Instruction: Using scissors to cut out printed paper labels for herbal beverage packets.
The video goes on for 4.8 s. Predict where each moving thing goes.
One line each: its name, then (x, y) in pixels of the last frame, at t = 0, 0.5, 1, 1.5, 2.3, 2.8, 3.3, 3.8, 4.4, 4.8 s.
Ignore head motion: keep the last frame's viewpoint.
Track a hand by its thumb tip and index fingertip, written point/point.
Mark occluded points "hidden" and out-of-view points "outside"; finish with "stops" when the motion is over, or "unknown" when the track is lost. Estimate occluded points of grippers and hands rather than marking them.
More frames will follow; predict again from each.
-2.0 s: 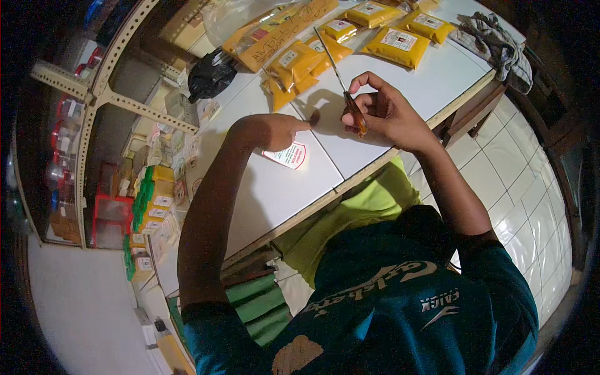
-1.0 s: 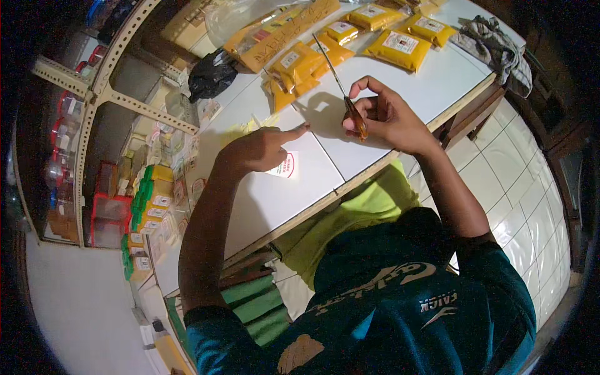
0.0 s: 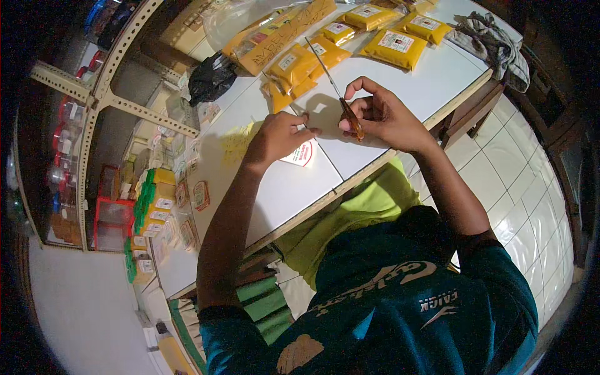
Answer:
scissors with amber handles: (341, 99) (342, 99) (343, 100) (340, 103) (315, 152) (297, 208) (298, 217) (302, 221) (302, 219) (300, 224)
white paper label with red border: (300, 153) (308, 142) (236, 150) (226, 177) (263, 198) (213, 209) (212, 227) (216, 230) (216, 229) (220, 232)
left hand: (316, 135)/(308, 122) (317, 121)/(303, 123) (240, 132)/(241, 132) (226, 151)/(226, 148) (278, 205)/(250, 180) (239, 219)/(227, 205) (244, 235)/(226, 223) (250, 239)/(227, 230) (249, 240)/(227, 228) (252, 241)/(232, 230)
right hand: (344, 127)/(348, 104) (347, 125)/(348, 102) (348, 126)/(349, 102) (343, 130)/(347, 104) (299, 189)/(329, 169) (312, 272)/(287, 213) (309, 292)/(289, 223) (313, 295)/(284, 217) (311, 296)/(289, 220) (313, 302)/(288, 223)

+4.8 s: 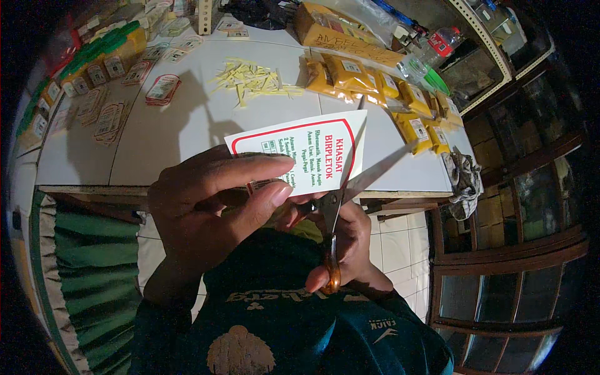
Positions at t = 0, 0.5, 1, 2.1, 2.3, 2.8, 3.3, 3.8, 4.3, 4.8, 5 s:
scissors with amber handles: (333, 206) (338, 208) (333, 206) (342, 210) (343, 212) stops
white paper label with red border: (298, 158) (302, 165) (297, 162) (301, 165) (302, 169) (300, 172) (301, 177) (297, 178) (295, 182) (296, 184) (295, 188)
left hand: (276, 191)/(282, 163) (276, 196)/(284, 171) (275, 192)/(280, 167) (279, 199)/(285, 171) (276, 202)/(283, 171) (274, 204)/(282, 176) (272, 204)/(284, 180) (266, 204)/(280, 179) (266, 208)/(280, 185) (267, 211)/(281, 187) (265, 214)/(280, 193)
right hand: (306, 294)/(301, 195) (311, 292)/(302, 203) (309, 295)/(301, 203) (312, 295)/(307, 208) (316, 298)/(308, 210) (317, 298)/(309, 211) (318, 297)/(314, 219) (318, 298)/(314, 219) (318, 298)/(316, 223) stops

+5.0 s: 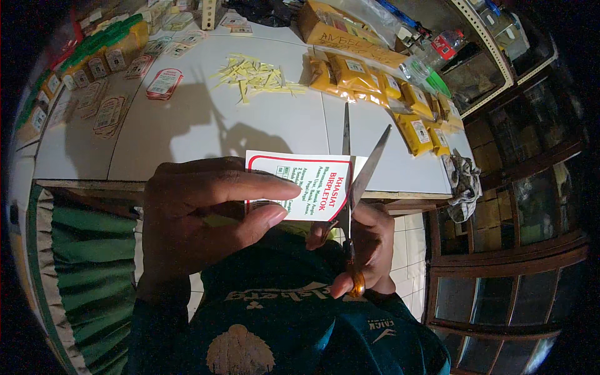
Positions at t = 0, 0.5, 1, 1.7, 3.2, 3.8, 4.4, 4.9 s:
scissors with amber handles: (346, 216) (347, 215) (348, 217) (350, 216) (321, 38) (474, 47) (260, 148) (305, 90)
white paper label with red border: (301, 187) (301, 188) (300, 192) (299, 193) (224, 97) (243, 111) (183, 86) (203, 93)
left hand: (270, 212)/(286, 191) (271, 216)/(287, 193) (269, 219)/(285, 196) (269, 221)/(286, 197) (217, 107)/(220, 91) (238, 117)/(238, 98) (182, 98)/(177, 87) (208, 107)/(201, 94)
right hand: (321, 297)/(320, 221) (323, 296)/(321, 215) (325, 299)/(322, 215) (331, 297)/(325, 216) (378, 66)/(296, 40) (495, 89)/(463, 18) (283, 188)/(267, 146) (296, 137)/(297, 89)

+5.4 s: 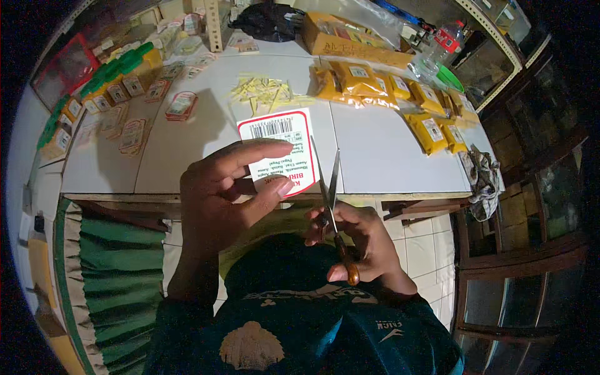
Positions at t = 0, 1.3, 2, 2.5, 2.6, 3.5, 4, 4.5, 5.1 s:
white paper label with red border: (279, 154) (296, 165) (297, 166) (298, 167) (299, 167) (302, 170) (302, 170) stops
left hand: (281, 184)/(282, 150) (297, 197)/(303, 166) (296, 198)/(303, 166) (296, 198)/(304, 167) (296, 197)/(304, 166) (300, 214)/(301, 173) (301, 216)/(299, 172) (296, 203)/(303, 170) (297, 209)/(305, 173)
right hand: (322, 276)/(314, 216) (322, 291)/(313, 219) (326, 296)/(313, 220) (325, 294)/(313, 219) (325, 294)/(314, 220) (336, 301)/(312, 226) (333, 300)/(312, 227) (329, 300)/(309, 225) (330, 304)/(307, 227)

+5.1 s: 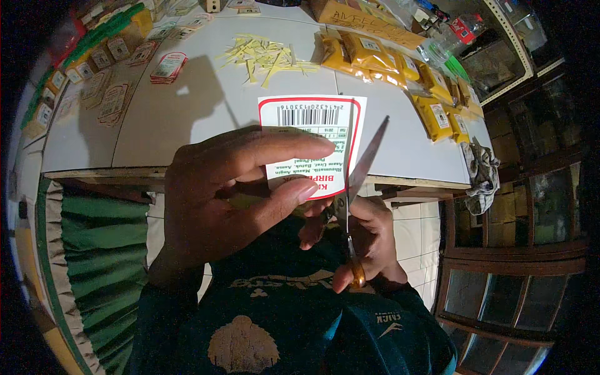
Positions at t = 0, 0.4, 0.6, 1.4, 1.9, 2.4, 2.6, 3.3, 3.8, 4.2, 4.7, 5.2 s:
scissors with amber handles: (344, 205) (347, 206) (346, 205) (350, 207) (351, 208) (353, 207) (354, 205) (354, 208) stops
white paper label with red border: (310, 147) (316, 150) (312, 148) (318, 156) (320, 160) (323, 164) (324, 162) (324, 167) (323, 168) (324, 170) (324, 171) (327, 175)
left hand: (304, 190)/(320, 148) (308, 202)/(313, 152) (308, 202)/(315, 153) (309, 196)/(325, 156) (313, 200)/(330, 159) (314, 203)/(329, 165) (312, 202)/(328, 163) (313, 204)/(330, 167) (313, 204)/(330, 170) (315, 206)/(331, 173) (317, 210)/(332, 177) (316, 213)/(332, 180)
right hand: (331, 299)/(309, 209) (335, 298)/(313, 206) (329, 297)/(311, 206) (335, 297)/(317, 211) (337, 300)/(318, 210) (336, 297)/(319, 210) (331, 294)/(317, 209) (335, 296)/(318, 209) (334, 295)/(318, 207) (334, 294)/(318, 205) (336, 294)/(319, 207) (345, 291)/(322, 201)

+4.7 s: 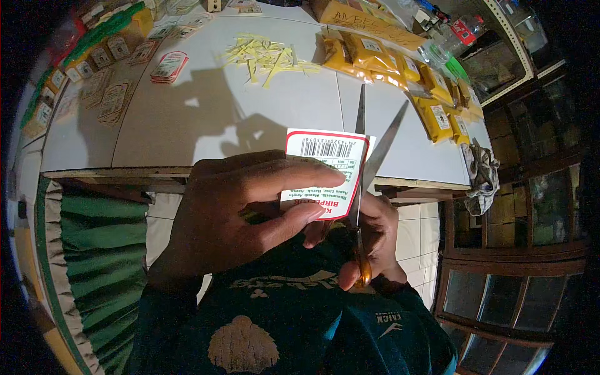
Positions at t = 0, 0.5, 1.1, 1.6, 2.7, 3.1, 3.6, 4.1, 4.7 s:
scissors with amber handles: (357, 208) (358, 210) (358, 210) (361, 209) (310, 110) (338, 127) (361, 118) (355, 132) (353, 127)
white paper label with red border: (324, 174) (327, 179) (326, 180) (328, 181) (256, 100) (251, 95) outside outside outside
left hand: (317, 214)/(332, 180) (316, 217)/(332, 183) (317, 219)/(333, 184) (317, 219)/(333, 187) (254, 118)/(265, 99) (256, 117)/(258, 103) outside (263, 10)/outside (262, 37)/(286, 20)
right hand: (336, 296)/(319, 209) (345, 294)/(322, 204) (342, 290)/(322, 201) (345, 291)/(325, 198) (304, 131)/(295, 123) (322, 177)/(314, 128) (334, 148)/(347, 112) (332, 165)/(347, 124) (332, 157)/(344, 120)

